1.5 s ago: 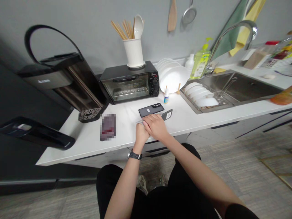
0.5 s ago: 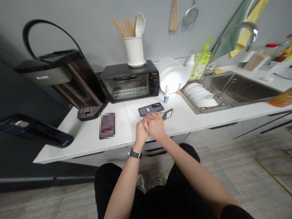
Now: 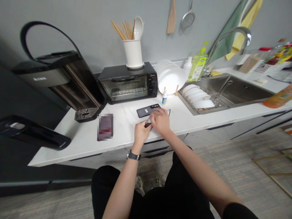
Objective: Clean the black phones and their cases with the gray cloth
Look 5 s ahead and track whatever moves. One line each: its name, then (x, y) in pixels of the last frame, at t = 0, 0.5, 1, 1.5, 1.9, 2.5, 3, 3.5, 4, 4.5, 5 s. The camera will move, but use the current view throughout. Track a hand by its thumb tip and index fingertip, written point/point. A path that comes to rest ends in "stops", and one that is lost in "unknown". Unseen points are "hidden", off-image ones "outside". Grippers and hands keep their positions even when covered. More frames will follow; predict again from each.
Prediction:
black smartphone: (157, 118) (151, 113) (153, 115) (154, 118) stops
gray cloth: (151, 119) (159, 118) (161, 104) (156, 107) (151, 110) (147, 112) (147, 111) (151, 111) (149, 114) (142, 114) (148, 107)
left hand: (151, 123)/(150, 128) (156, 114)/(154, 116) (155, 114)/(156, 113) (156, 116)/(156, 115) (157, 119)/(156, 119) (158, 122)/(154, 127) (158, 122)/(155, 127) (160, 121)/(155, 126) (156, 124)/(154, 128) (156, 122)/(153, 127) (158, 121)/(154, 126)
right hand: (152, 115)/(150, 118) (164, 108)/(157, 117) (144, 110)/(144, 112) (144, 111)/(148, 113) (148, 108)/(152, 111) (147, 112)/(149, 112) (146, 111)/(149, 110) (146, 108)/(156, 109) (147, 113)/(149, 112) (142, 114)/(145, 112) (143, 106)/(150, 106)

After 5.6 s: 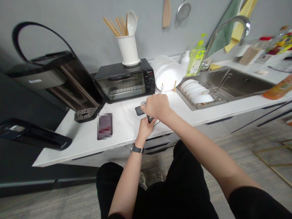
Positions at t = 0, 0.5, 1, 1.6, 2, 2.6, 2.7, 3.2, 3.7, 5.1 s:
black smartphone: (152, 116) (157, 118) (156, 122) (152, 121) stops
gray cloth: (145, 106) (162, 112) (159, 118) (147, 125) (157, 116) (160, 116) (152, 120) (163, 117) (156, 124) (160, 122)
left hand: (156, 119)/(151, 124) (156, 122)/(159, 114) (155, 127)/(152, 119) (145, 131)/(139, 112) (145, 130)/(140, 112) (146, 131)/(138, 111) (144, 130)/(138, 112) (147, 131)/(138, 111) (146, 131)/(137, 111) (147, 132)/(139, 112)
right hand: (141, 103)/(149, 104) (159, 110)/(160, 116) (156, 127)/(154, 119) (145, 137)/(142, 129) (147, 125)/(150, 116) (150, 123)/(154, 115) (141, 128)/(145, 119) (158, 122)/(157, 116) (152, 132)/(149, 127) (158, 128)/(154, 123)

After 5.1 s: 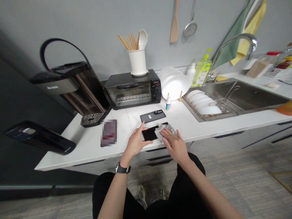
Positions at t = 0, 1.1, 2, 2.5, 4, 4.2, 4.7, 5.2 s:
gray cloth: (165, 132) (158, 135) (152, 128) (160, 126) (149, 136) (167, 128) (157, 130) (175, 119)
left hand: (151, 141)/(145, 121) (147, 141)/(145, 121) (148, 140)/(146, 122) (150, 139)/(146, 121) (149, 140)/(147, 122) (153, 142)/(147, 122) (151, 140)/(147, 122) (150, 133)/(148, 119)
right hand: (163, 138)/(159, 132) (155, 145)/(151, 136) (143, 141)/(145, 128) (151, 135)/(153, 125) (143, 149)/(144, 136) (156, 137)/(156, 127) (150, 144)/(152, 129) (172, 127)/(174, 117)

